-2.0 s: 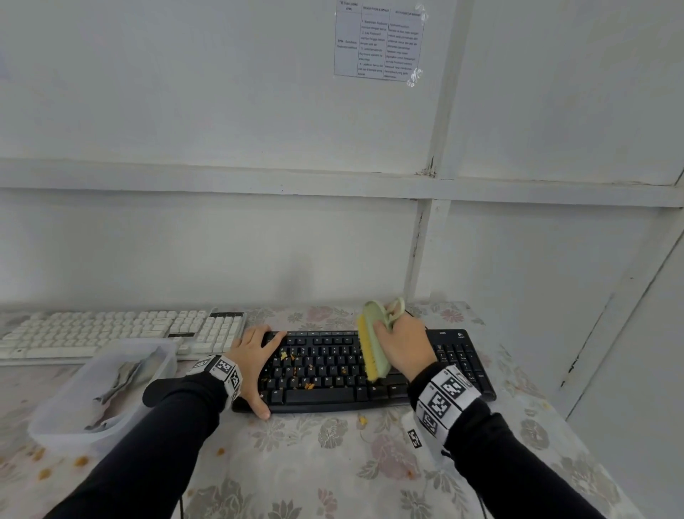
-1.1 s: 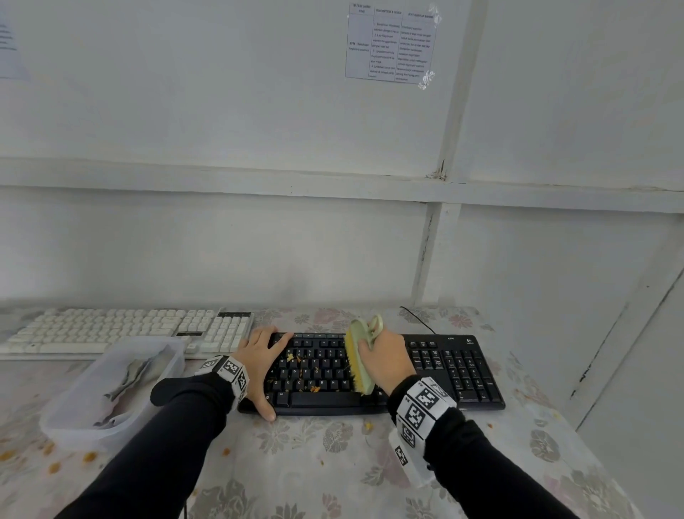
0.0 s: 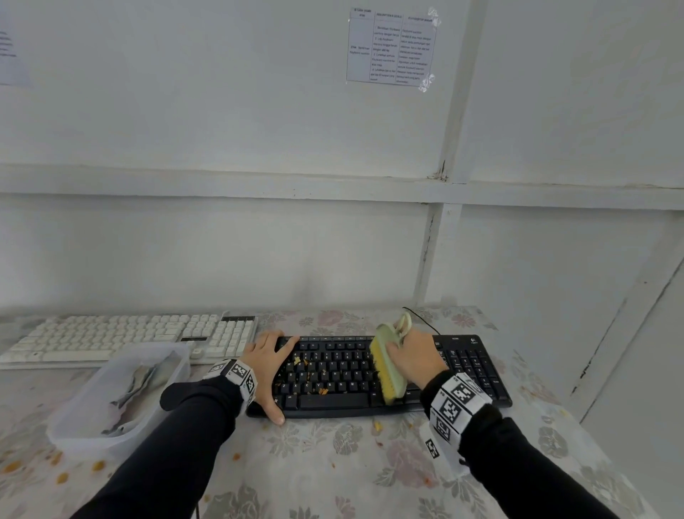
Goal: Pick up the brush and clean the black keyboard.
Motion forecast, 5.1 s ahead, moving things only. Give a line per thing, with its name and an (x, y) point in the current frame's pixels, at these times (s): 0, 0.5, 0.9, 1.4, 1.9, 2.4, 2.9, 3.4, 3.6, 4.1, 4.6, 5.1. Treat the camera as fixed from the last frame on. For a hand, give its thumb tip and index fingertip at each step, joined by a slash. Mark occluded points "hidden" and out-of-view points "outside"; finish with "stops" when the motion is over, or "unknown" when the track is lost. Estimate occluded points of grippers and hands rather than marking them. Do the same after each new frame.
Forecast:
pale green brush with yellow bristles: (388, 363) (364, 346) (391, 335) (425, 334) (432, 334) (433, 337) (451, 334) (450, 331) (473, 331) (435, 373) (434, 359) (429, 347)
right hand: (387, 335)/(394, 348) (365, 329)/(368, 327) (389, 317)/(397, 324) (427, 324)/(430, 322) (435, 328)/(435, 322) (439, 328)/(436, 321) (463, 333)/(456, 326) (462, 326)/(455, 320) (476, 320)/(479, 317) (437, 344)/(447, 359) (435, 332)/(442, 341) (435, 332)/(443, 346)

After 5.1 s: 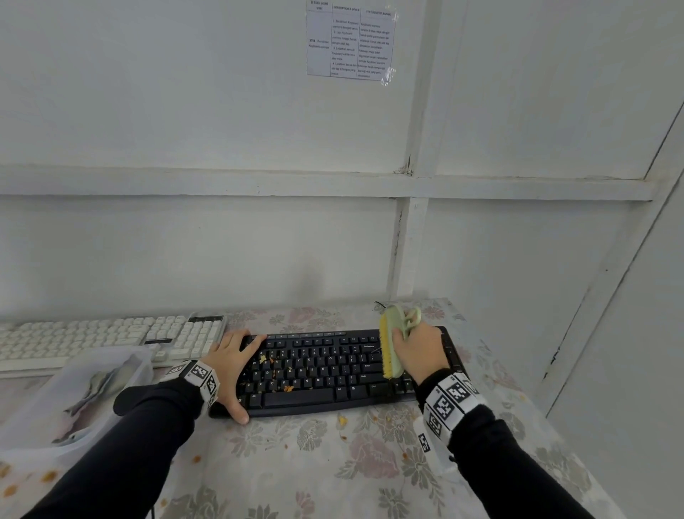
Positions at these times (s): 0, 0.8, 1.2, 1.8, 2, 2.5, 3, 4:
pale green brush with yellow bristles: (392, 340) (400, 360) (402, 359) (353, 347) (350, 363) (351, 363) (342, 361) (312, 376)
left hand: (249, 420)/(262, 329) (250, 419)/(262, 328) (250, 420)/(263, 329) (249, 419)/(262, 328) (250, 424)/(263, 332) (246, 415)/(258, 336) (241, 340)/(224, 355) (219, 343)/(216, 338)
right hand: (397, 325)/(406, 339) (402, 346)/(406, 344) (406, 340)/(409, 345) (353, 323)/(358, 334) (351, 335)/(359, 344) (353, 337)/(359, 346) (340, 332)/(344, 338) (321, 357)/(325, 359)

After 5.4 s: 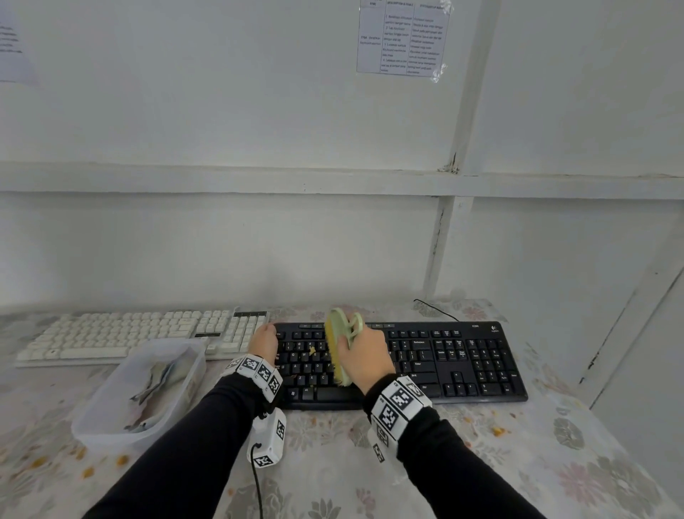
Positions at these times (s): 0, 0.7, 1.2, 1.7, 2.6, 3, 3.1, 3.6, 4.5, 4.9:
pale green brush with yellow bristles: (339, 345) (323, 389) (313, 389) (299, 393) (281, 373) (281, 377) (285, 394) (312, 394) (295, 386) (292, 379)
left hand: (268, 332)/(274, 331) (268, 329)/(282, 323) (271, 330)/(288, 323) (271, 331)/(285, 324) stops
right hand: (340, 327)/(345, 322) (325, 368)/(325, 363) (315, 370)/(316, 358) (302, 368)/(304, 373) (283, 339)/(287, 354) (283, 358)/(285, 356) (290, 371)/(294, 374) (317, 374)/(316, 369) (299, 350)/(305, 361) (298, 342)/(303, 356)

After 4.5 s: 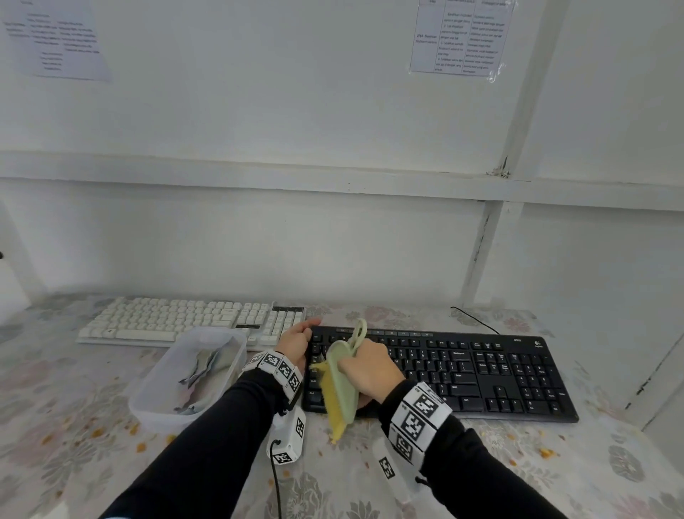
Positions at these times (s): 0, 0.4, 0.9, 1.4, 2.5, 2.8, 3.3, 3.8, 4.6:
pale green brush with yellow bristles: (339, 385) (336, 378) (344, 357) (351, 352) (368, 353) (373, 413) (372, 405) (395, 387) (414, 384)
left hand: (307, 335)/(321, 324) (307, 336)/(320, 326) (306, 338)/(320, 326) (307, 337)/(320, 326) (306, 337)/(319, 327) (306, 337)/(318, 328) (306, 337)/(317, 327) (305, 342)/(317, 330) (305, 349)/(317, 330)
right hand: (343, 349)/(349, 361) (342, 342)/(349, 356) (346, 334)/(356, 352) (354, 333)/(363, 352) (368, 339)/(379, 356) (374, 388)/(378, 395) (374, 383)/(376, 386) (394, 357)/(403, 376) (416, 358)/(430, 381)

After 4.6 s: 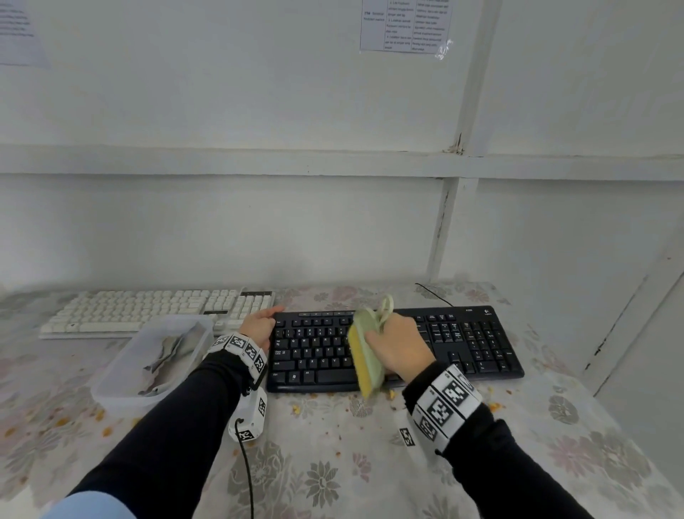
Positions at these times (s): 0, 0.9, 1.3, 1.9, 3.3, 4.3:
pale green brush with yellow bristles: (366, 350) (348, 365) (331, 389) (323, 343) (303, 331) (345, 331)
right hand: (368, 327)/(378, 345) (349, 328)/(358, 348) (327, 353)/(337, 368) (319, 319)/(335, 338) (302, 311)/(311, 335) (345, 321)/(351, 333)

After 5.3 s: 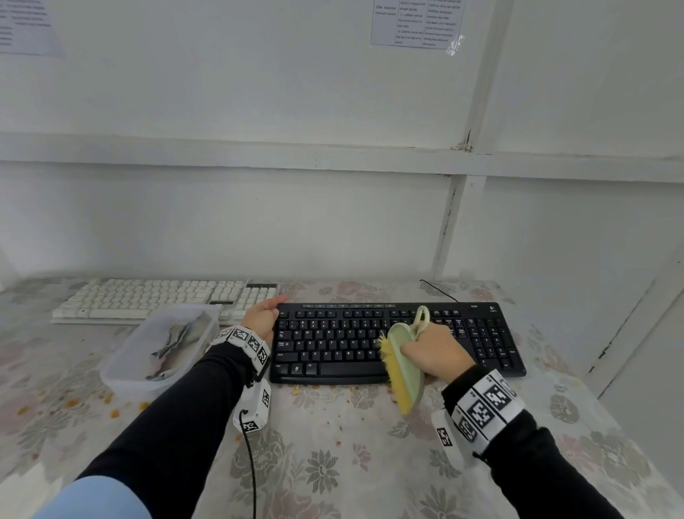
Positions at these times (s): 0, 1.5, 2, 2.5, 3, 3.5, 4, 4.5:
pale green brush with yellow bristles: (402, 365) (384, 346) (421, 353) (425, 340) (440, 321) (454, 316) (472, 342) (474, 354)
right hand: (408, 343)/(412, 350) (386, 328)/(389, 337) (424, 338)/(430, 350) (430, 321)/(439, 335) (438, 303)/(451, 322) (456, 306)/(470, 326) (477, 330)/(480, 336) (478, 332)/(489, 339)

